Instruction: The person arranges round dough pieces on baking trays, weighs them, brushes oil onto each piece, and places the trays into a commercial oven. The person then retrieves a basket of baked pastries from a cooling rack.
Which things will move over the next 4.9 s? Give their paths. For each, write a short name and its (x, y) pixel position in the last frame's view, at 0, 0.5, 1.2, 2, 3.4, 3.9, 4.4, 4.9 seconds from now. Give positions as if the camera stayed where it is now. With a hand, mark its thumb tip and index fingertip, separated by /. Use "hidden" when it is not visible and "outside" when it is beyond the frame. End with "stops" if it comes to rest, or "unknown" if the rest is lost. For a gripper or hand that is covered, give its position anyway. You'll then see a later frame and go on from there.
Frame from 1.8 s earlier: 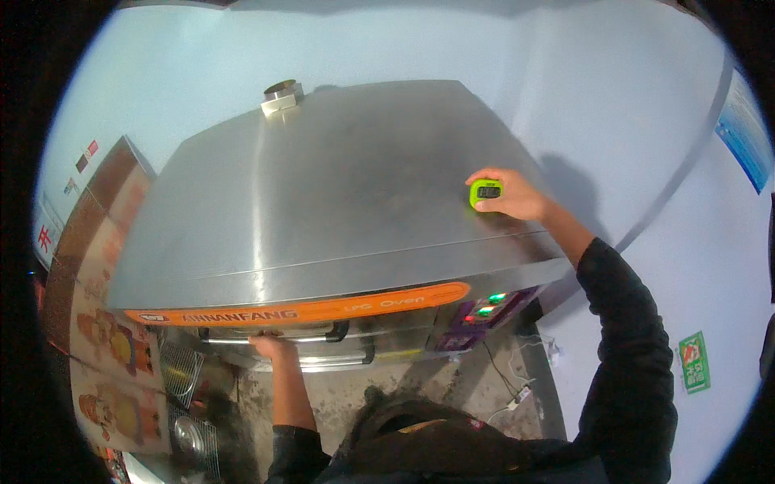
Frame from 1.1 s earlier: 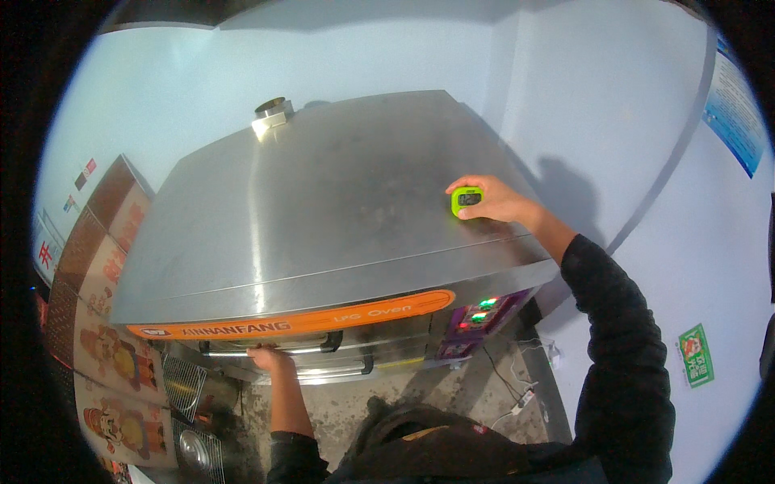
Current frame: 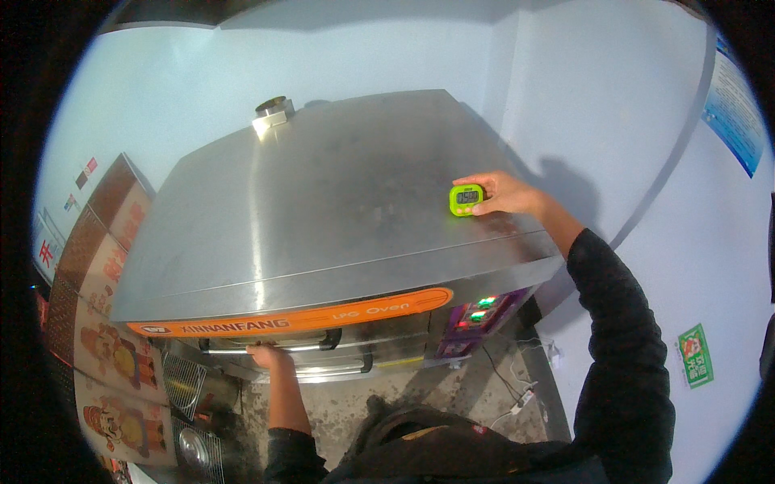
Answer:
left hand: (248, 344)/(258, 332) (245, 343)/(256, 333) (245, 337)/(257, 336) outside outside stops
right hand: (473, 213)/(454, 186) (471, 213)/(453, 184) (565, 242)/(566, 229) (495, 306)/(499, 302) (483, 316)/(490, 319) stops

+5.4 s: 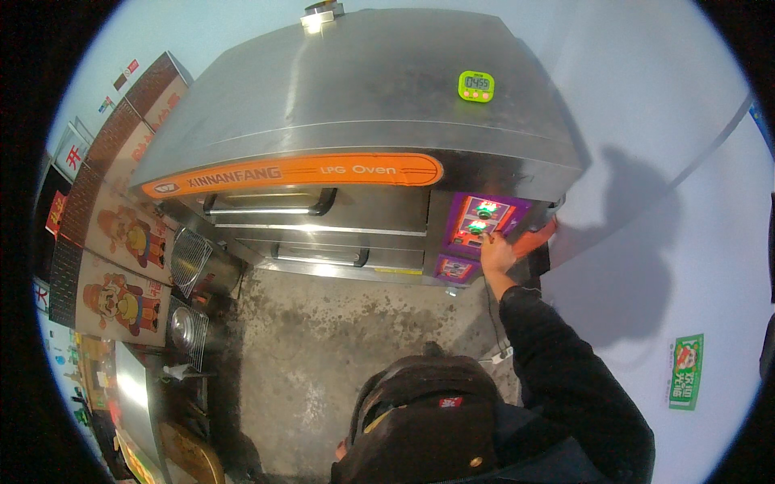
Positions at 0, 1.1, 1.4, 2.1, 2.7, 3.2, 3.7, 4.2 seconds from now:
left hand: (353, 430)/(349, 427) (353, 421)/(349, 417) (356, 419)/(352, 415) (355, 417)/(350, 413) (358, 418)/(353, 413) (359, 420)/(354, 415) (363, 424)/(357, 419) (373, 430)/(367, 425)
right hand: (484, 234)/(492, 238) (489, 255)/(492, 252) (500, 224)/(507, 216) (495, 221)/(501, 220) (495, 220)/(502, 221) (496, 219)/(501, 221) (497, 227)/(500, 227) (473, 251)/(475, 253)

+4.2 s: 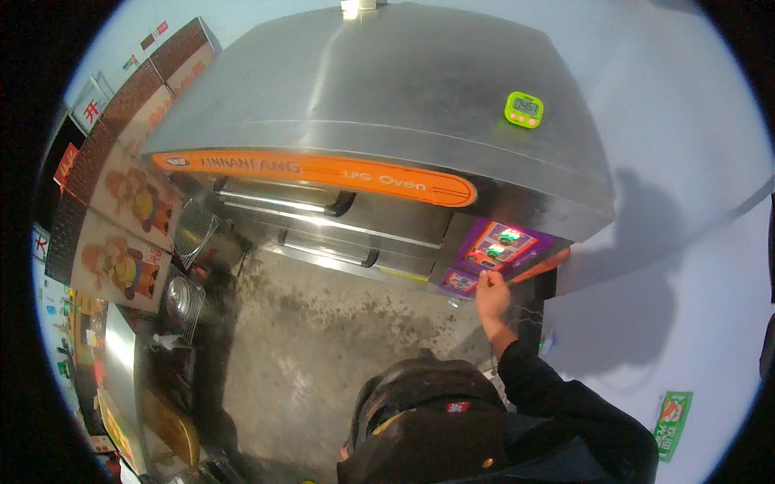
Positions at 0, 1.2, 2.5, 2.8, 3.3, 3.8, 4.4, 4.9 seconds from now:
woven basket of baked pastries: (171, 427) (171, 427) (171, 427) (171, 427) (171, 427) (191, 446) (174, 434) (174, 436)
left hand: (356, 430)/(350, 424) (339, 471)/(346, 470) outside outside (203, 483)/(206, 483) (205, 461)/(206, 460) (190, 455)/(195, 451) (209, 464)/(214, 465)
right hand: (484, 272)/(486, 274) (328, 367)/(327, 360) unknown

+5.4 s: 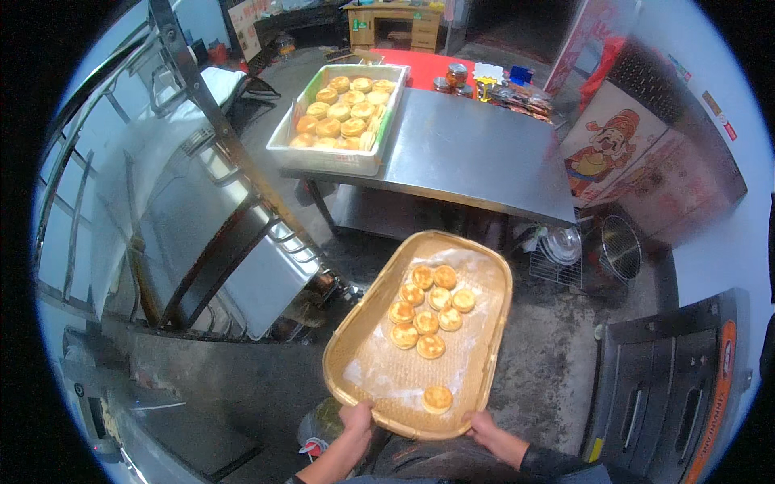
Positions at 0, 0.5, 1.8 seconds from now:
woven basket of baked pastries: (424, 332) (485, 358) (540, 208)
left hand: (371, 402)/(363, 397) (403, 403)/(401, 391) (454, 304)/(441, 298)
right hand: (461, 415)/(459, 410) (472, 454)/(474, 444) (549, 300)/(543, 294)

